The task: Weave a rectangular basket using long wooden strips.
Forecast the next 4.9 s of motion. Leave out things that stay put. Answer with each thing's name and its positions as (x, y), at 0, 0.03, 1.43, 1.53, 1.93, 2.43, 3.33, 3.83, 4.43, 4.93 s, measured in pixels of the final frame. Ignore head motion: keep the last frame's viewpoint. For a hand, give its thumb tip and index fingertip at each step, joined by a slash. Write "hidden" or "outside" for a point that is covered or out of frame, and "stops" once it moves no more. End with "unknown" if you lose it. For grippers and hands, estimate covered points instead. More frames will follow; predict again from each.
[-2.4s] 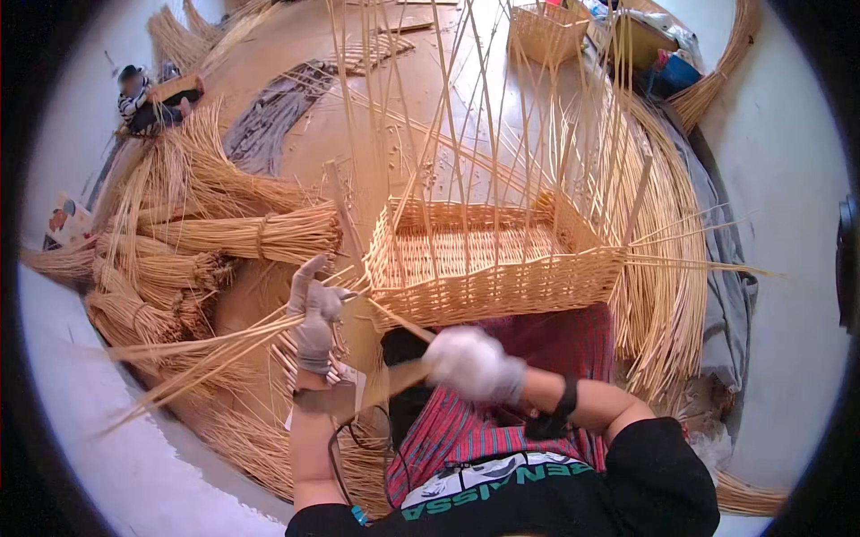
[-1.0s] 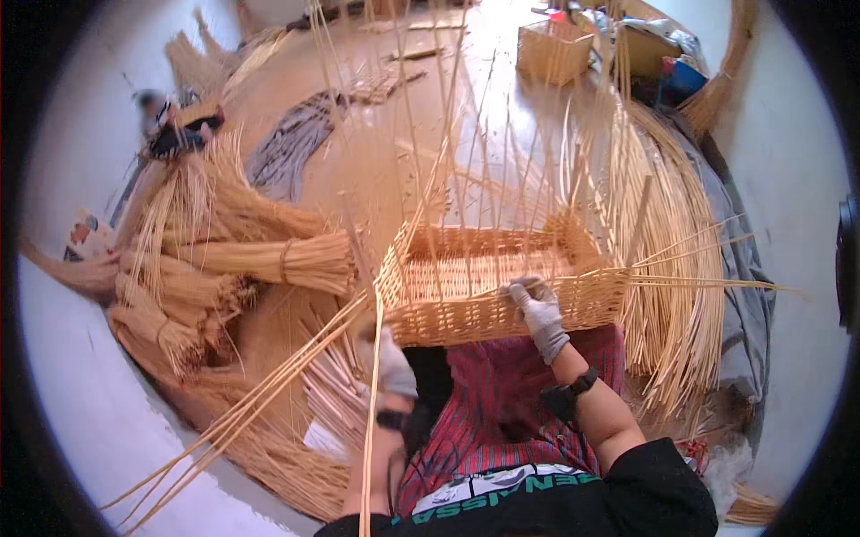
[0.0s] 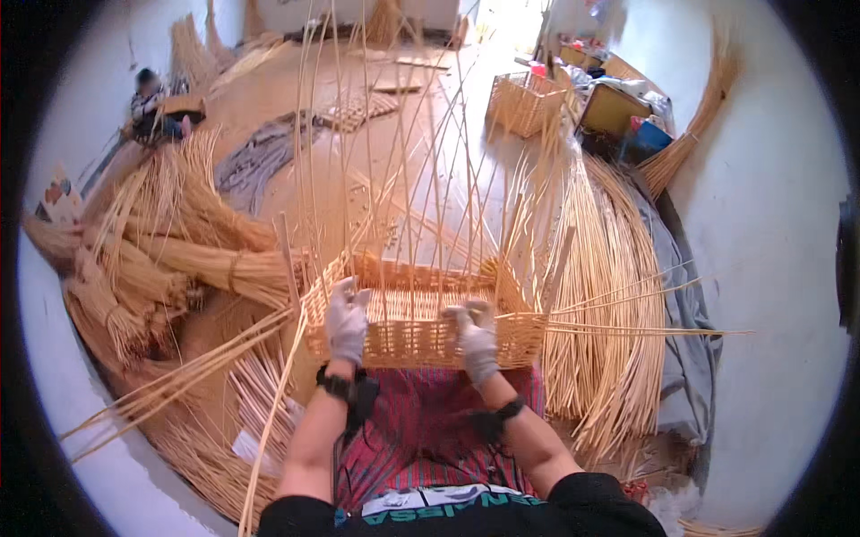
left hand: (367, 295)/(354, 289) (354, 287)/(347, 281) (504, 341)/(518, 298) (500, 341)/(521, 305) (438, 349)/(458, 329) (303, 340)/(305, 335) (323, 355)/(303, 326) (345, 328)/(337, 311) (359, 317)/(349, 313) (363, 301)/(352, 292)
right hand: (464, 312)/(467, 310) (468, 315)/(476, 312) (563, 293)/(569, 280) (553, 254)/(561, 226) (557, 302)/(559, 290) (330, 288)/(354, 267) (349, 272)/(339, 264) (429, 322)/(424, 321) (451, 325)/(450, 319) (468, 326)/(472, 324)

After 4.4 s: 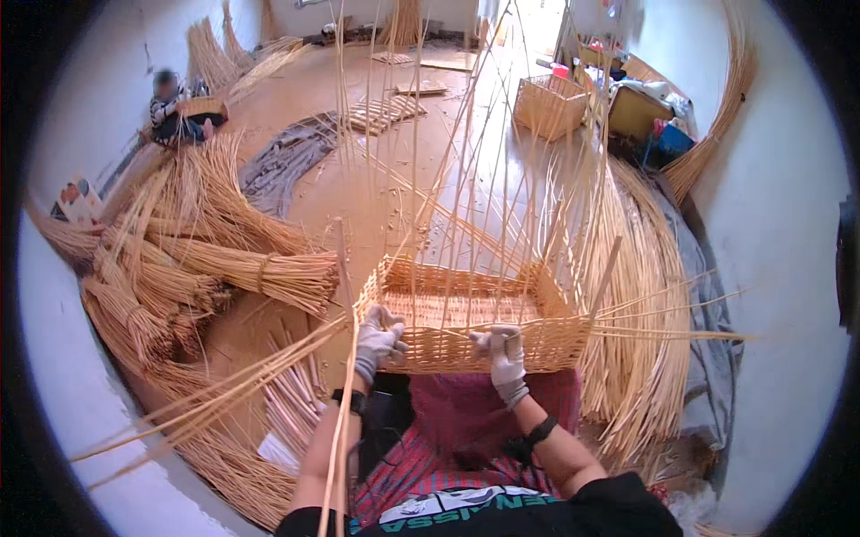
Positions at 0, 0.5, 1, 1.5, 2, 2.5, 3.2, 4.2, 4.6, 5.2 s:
left hand: (401, 323)/(390, 319) (410, 308)/(398, 299) (447, 324)/(435, 332) (484, 311)/(476, 314) (530, 317)/(521, 316) (534, 315)/(524, 320) (386, 357)/(388, 356) (353, 386)/(346, 362) (373, 331)/(368, 306) (333, 352)/(337, 343)
right hand: (497, 331)/(496, 325) (510, 331)/(513, 330) (527, 300)/(529, 283) (510, 259)/(504, 232) (587, 295)/(590, 283) (569, 337)/(572, 315) (550, 342)/(564, 322) (340, 449)/(323, 413) (333, 472)/(340, 457) (474, 318)/(463, 320)

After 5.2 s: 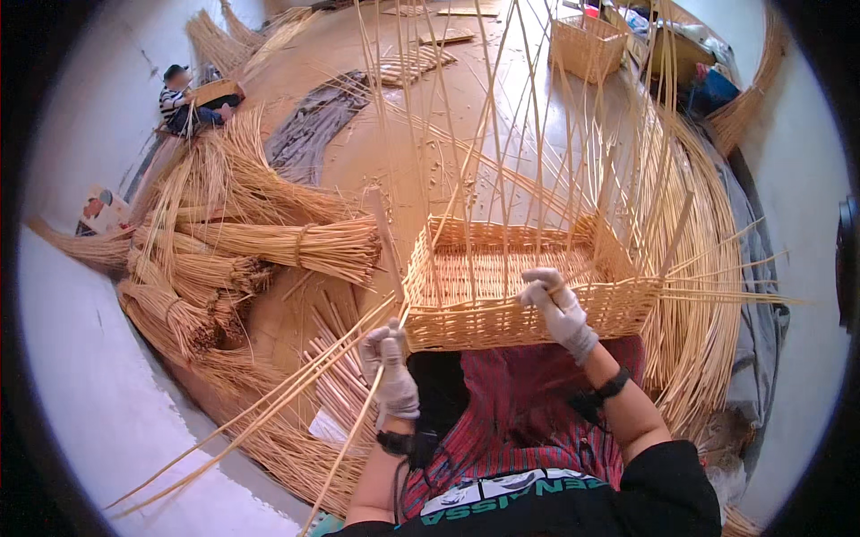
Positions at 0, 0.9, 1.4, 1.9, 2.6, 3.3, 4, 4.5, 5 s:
left hand: (382, 337)/(386, 326) (427, 302)/(412, 294) (416, 315)/(409, 308) (475, 286)/(474, 294) (511, 267)/(498, 250) (538, 254)/(506, 240) (570, 276)/(560, 268) (617, 272)/(609, 278) (599, 291)/(596, 271)
right hand: (537, 288)/(525, 289) (415, 193)/(416, 172) (561, 297)/(556, 290) (507, 220)/(493, 186) (593, 279)/(598, 275) (608, 288)/(602, 280) (659, 279)/(662, 268) (687, 221)/(696, 198) (636, 271)/(636, 252)

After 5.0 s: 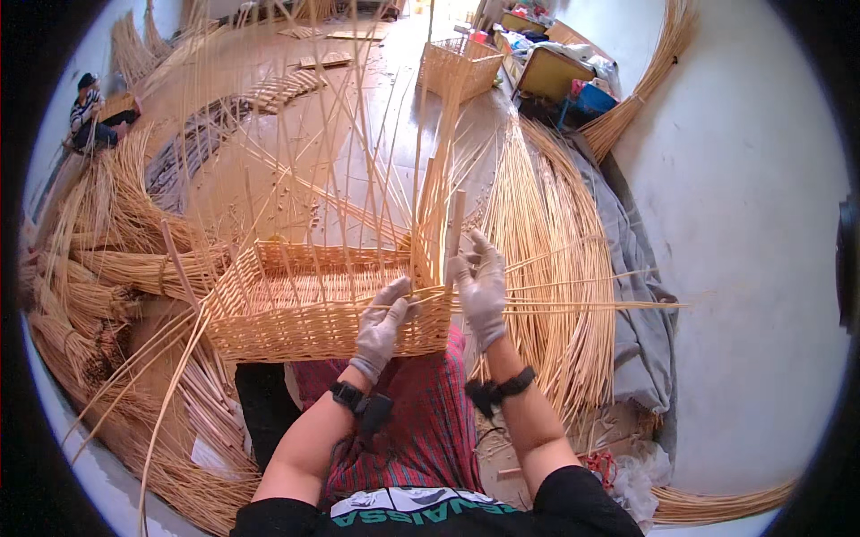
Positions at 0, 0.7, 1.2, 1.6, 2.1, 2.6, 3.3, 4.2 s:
left hand: (400, 301)/(398, 282) (364, 303)/(361, 284) (308, 319)/(309, 320) (225, 335)/(213, 327) (220, 358)/(218, 345) (261, 317)/(257, 292) (273, 312)/(276, 307) (303, 297)/(303, 306)
right hand: (431, 278)/(433, 259) (443, 272)/(462, 273) (452, 289)/(468, 289) (337, 350)/(336, 340) (228, 441)/(195, 443) (329, 291)/(336, 280) (371, 309)/(366, 303) (382, 314)/(384, 315)

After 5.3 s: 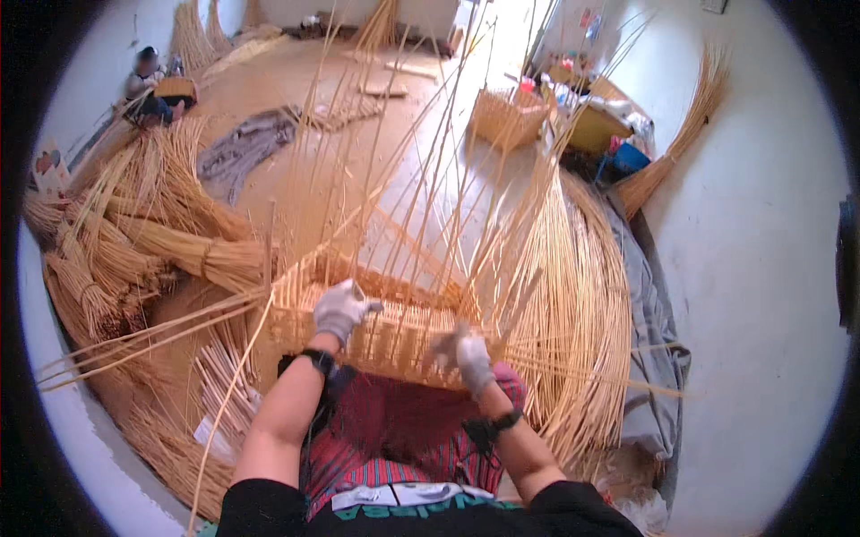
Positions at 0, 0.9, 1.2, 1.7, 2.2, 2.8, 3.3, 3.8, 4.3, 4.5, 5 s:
left hand: (382, 309)/(355, 292) (411, 320)/(402, 315) (414, 318)/(403, 327) (458, 325)/(447, 325) (457, 344)/(453, 320) (253, 332)/(254, 320) (250, 279)/(254, 260) (306, 317)/(288, 295) (300, 300)/(285, 294) (303, 307)/(297, 301) (326, 307)/(324, 303)
right hand: (445, 329)/(437, 341) (472, 335)/(475, 333) (461, 276)/(484, 248) (499, 303)/(509, 285) (504, 347)/(514, 335) (321, 382)/(314, 360) (287, 402)/(300, 398) (386, 320)/(385, 314) (320, 214)/(325, 181) (356, 256)/(378, 224) (405, 335)/(404, 336)

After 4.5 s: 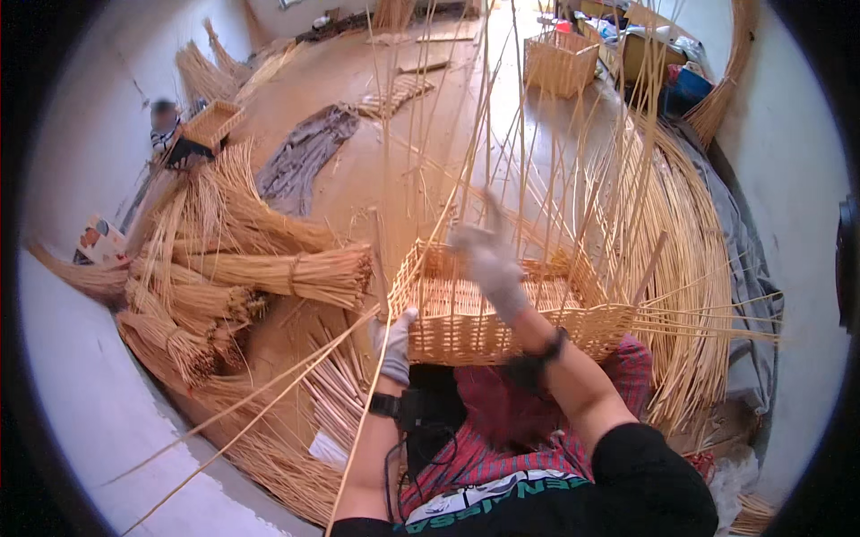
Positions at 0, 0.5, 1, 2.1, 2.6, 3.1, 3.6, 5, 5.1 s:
left hand: (414, 311)/(405, 305) (442, 308)/(438, 303) (463, 306)/(457, 312) (500, 327)/(494, 278) (506, 296)/(492, 303) (524, 290)/(493, 274) (551, 304)/(536, 302) (493, 342)/(487, 335) (415, 342)/(404, 325)
right hand: (468, 249)/(485, 209) (528, 319)/(526, 320) (557, 316)/(551, 314) (543, 241)/(554, 227) (533, 248)/(536, 210) (582, 313)/(575, 313) (576, 268)/(583, 233) (624, 293)/(639, 269) (552, 293)/(557, 262)

